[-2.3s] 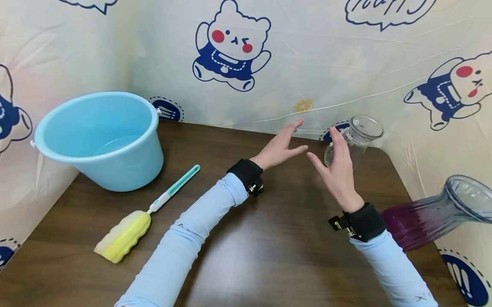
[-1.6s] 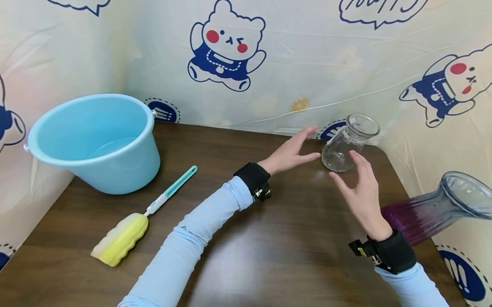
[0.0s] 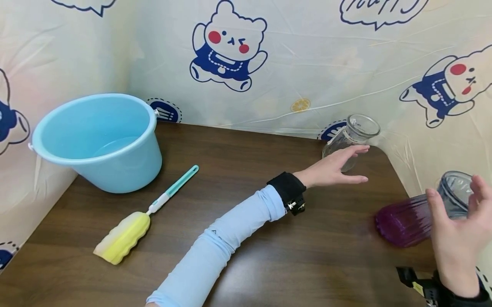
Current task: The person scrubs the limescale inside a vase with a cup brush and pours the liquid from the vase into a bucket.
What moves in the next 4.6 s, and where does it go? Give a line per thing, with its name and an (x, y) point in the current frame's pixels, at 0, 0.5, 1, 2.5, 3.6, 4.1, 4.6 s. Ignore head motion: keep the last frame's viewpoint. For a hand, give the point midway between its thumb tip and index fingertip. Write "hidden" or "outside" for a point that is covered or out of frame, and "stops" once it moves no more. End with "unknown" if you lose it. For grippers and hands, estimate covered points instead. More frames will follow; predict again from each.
purple and gray ribbed glass vase: (424, 215) (424, 215) (424, 215) (437, 207) (443, 202) (432, 185) (399, 177)
left hand: (361, 163) (368, 166) (378, 175) (408, 209) (413, 202) (401, 187) (378, 179)
right hand: (449, 183) outside (478, 209) (443, 200) (444, 192) (430, 173) (396, 162)

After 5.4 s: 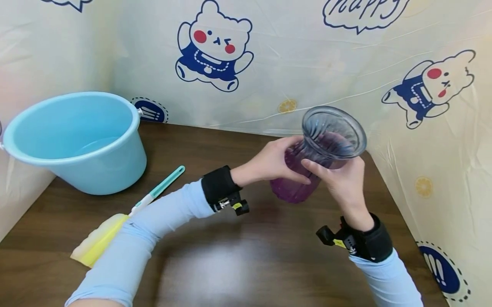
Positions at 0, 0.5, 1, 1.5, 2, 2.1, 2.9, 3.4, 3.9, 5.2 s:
purple and gray ribbed glass vase: (315, 157) (277, 156) (258, 167) (248, 181) stops
left hand: (302, 160) (269, 160) (251, 173) (243, 185) (242, 188) (241, 187) (199, 165) (186, 162) (173, 171) (178, 168)
right hand: (310, 148) (271, 149) (250, 162) (240, 175) (236, 174) stops

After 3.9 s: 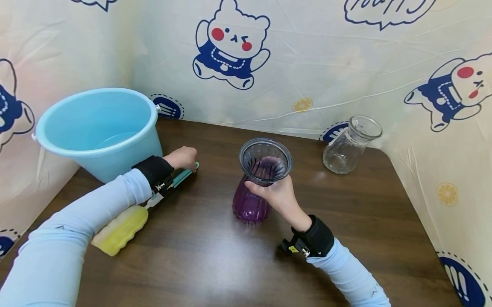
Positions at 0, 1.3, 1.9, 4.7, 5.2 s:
yellow sponge cup brush with teal handle: (147, 207) (144, 207) (158, 194) hidden hidden
left hand: (187, 167) (193, 163) (197, 142) unknown

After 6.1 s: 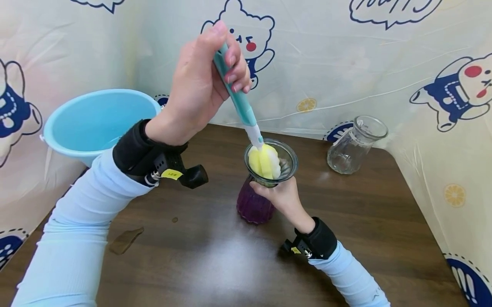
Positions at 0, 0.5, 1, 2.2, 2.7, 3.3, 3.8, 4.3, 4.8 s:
yellow sponge cup brush with teal handle: (255, 136) (258, 143) (263, 155) (264, 174) (264, 156) (263, 171) (269, 175) (268, 174) (265, 165)
left hand: (222, 53) (237, 65) (254, 93) (269, 132) (257, 92) (257, 121) (277, 139) (272, 135) (270, 137)

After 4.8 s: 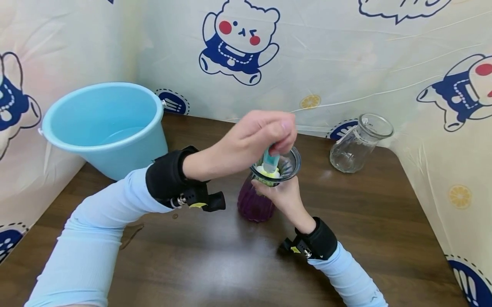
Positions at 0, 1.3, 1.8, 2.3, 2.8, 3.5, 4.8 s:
yellow sponge cup brush with teal handle: (269, 165) (270, 175) (268, 180) (262, 190) (255, 193) (268, 176) (266, 173)
left hand: (275, 136) (284, 156) (315, 149) (312, 149) (293, 155) (298, 146) (291, 130)

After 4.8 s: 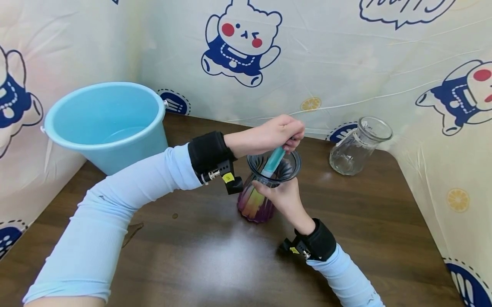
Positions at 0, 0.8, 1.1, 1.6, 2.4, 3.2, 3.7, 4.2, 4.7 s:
yellow sponge cup brush with teal handle: (267, 173) (272, 155) (272, 153) (267, 169) (268, 168) (268, 167) (275, 176) (269, 172) (268, 161)
left hand: (292, 132) (289, 84) (284, 75) (272, 108) (269, 105) (265, 107) (285, 143) (273, 125) (267, 118)

